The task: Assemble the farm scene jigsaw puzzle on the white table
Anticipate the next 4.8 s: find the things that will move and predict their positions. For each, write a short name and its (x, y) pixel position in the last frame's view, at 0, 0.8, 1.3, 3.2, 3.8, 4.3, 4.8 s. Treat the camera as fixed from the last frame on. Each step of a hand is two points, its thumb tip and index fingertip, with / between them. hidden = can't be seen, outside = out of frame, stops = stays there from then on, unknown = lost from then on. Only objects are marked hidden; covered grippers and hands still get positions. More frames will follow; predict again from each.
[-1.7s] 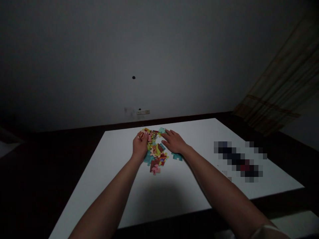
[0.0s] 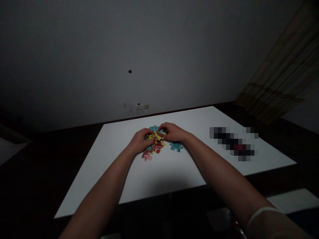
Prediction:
pile of colorful puzzle pieces: (156, 139) (147, 141) (146, 142) (177, 134) (168, 136) (159, 137) (159, 137)
left hand: (155, 140)/(156, 134) (141, 126)/(141, 123) (148, 131)/(149, 125) unknown
right hand: (160, 135)/(158, 131) (163, 132)/(159, 131) (158, 149)/(151, 133) (172, 120)/(172, 123) (171, 126)/(171, 125) (170, 127)/(169, 122) (170, 124)/(169, 121)

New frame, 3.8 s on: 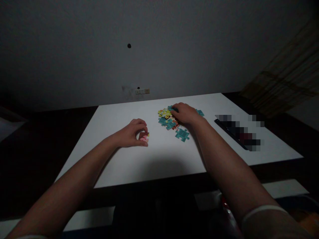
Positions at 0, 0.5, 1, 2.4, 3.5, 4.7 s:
pink and brown corner puzzle piece: (144, 137) (140, 139) (141, 137) (140, 146) (140, 147) (141, 144)
yellow-green and brown puzzle piece: hidden hidden hidden (148, 124) (157, 137) (158, 141)
pile of colorful puzzle pieces: (169, 119) (155, 120) stops
left hand: (147, 146)/(149, 135) (134, 131)/(141, 126) (139, 142)/(142, 135) (143, 139)/(141, 134) (141, 147)/(144, 138) (140, 151)/(141, 142)
right hand: (172, 111)/(172, 110) (170, 112)/(170, 106) (171, 109)/(170, 105) (151, 124)/(153, 125) (156, 133)/(151, 131) (153, 132)/(150, 135)

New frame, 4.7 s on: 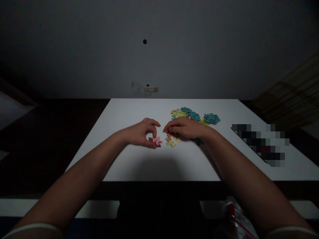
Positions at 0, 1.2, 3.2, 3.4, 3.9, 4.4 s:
left hand: (154, 148)/(155, 140) (154, 138)/(151, 137) unknown
right hand: (170, 131)/(166, 134) (187, 107)/(186, 109) (177, 110)/(181, 117) (179, 110)/(182, 116) (196, 106)/(196, 113) (196, 111)/(201, 108)

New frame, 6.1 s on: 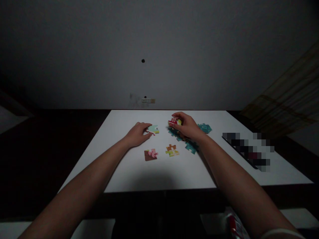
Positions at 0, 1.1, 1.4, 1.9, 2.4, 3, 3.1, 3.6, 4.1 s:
red barn puzzle piece: (175, 122) (165, 132) (159, 134) (159, 134) (159, 134) stops
left hand: (152, 133)/(154, 126) (152, 130)/(153, 127) (155, 129)/(155, 126) (156, 129)/(156, 127) (158, 131)/(157, 128) (154, 131)/(151, 126) (153, 132)/(150, 127) (152, 131)/(150, 124) (155, 138)/(159, 134)
right hand: (172, 125)/(173, 117) (168, 133)/(165, 126) (164, 136)/(160, 126) (164, 135)/(160, 126) (164, 134)/(159, 125) (169, 124)/(166, 121) (173, 121)/(170, 118) (180, 118)/(177, 117) (185, 133)/(183, 125)

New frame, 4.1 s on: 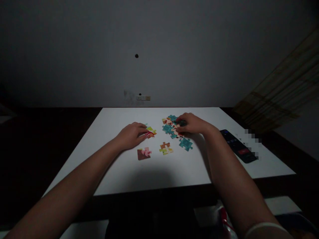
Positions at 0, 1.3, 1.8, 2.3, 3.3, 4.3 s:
pink and green puzzle piece with teal back: hidden (162, 118) (162, 125) (160, 126) (153, 126) (150, 127)
left hand: (148, 136)/(153, 132) (148, 131)/(152, 126) (146, 129)/(149, 126) (145, 129)/(148, 127) (149, 128)/(147, 126) (147, 124)/(149, 127)
right hand: (179, 130)/(177, 123) (166, 120)/(165, 118) (169, 124)/(164, 125) (164, 126)/(162, 124) (162, 126)/(161, 125) (159, 132)/(157, 133)

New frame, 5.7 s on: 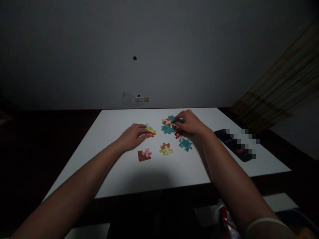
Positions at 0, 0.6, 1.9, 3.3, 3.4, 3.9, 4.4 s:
right hand: (176, 124)/(174, 122) (166, 126)/(166, 125) (171, 122)/(166, 122) (170, 123)/(167, 119) (170, 124)/(168, 121) (177, 117)/(174, 116) (179, 120)/(175, 121)

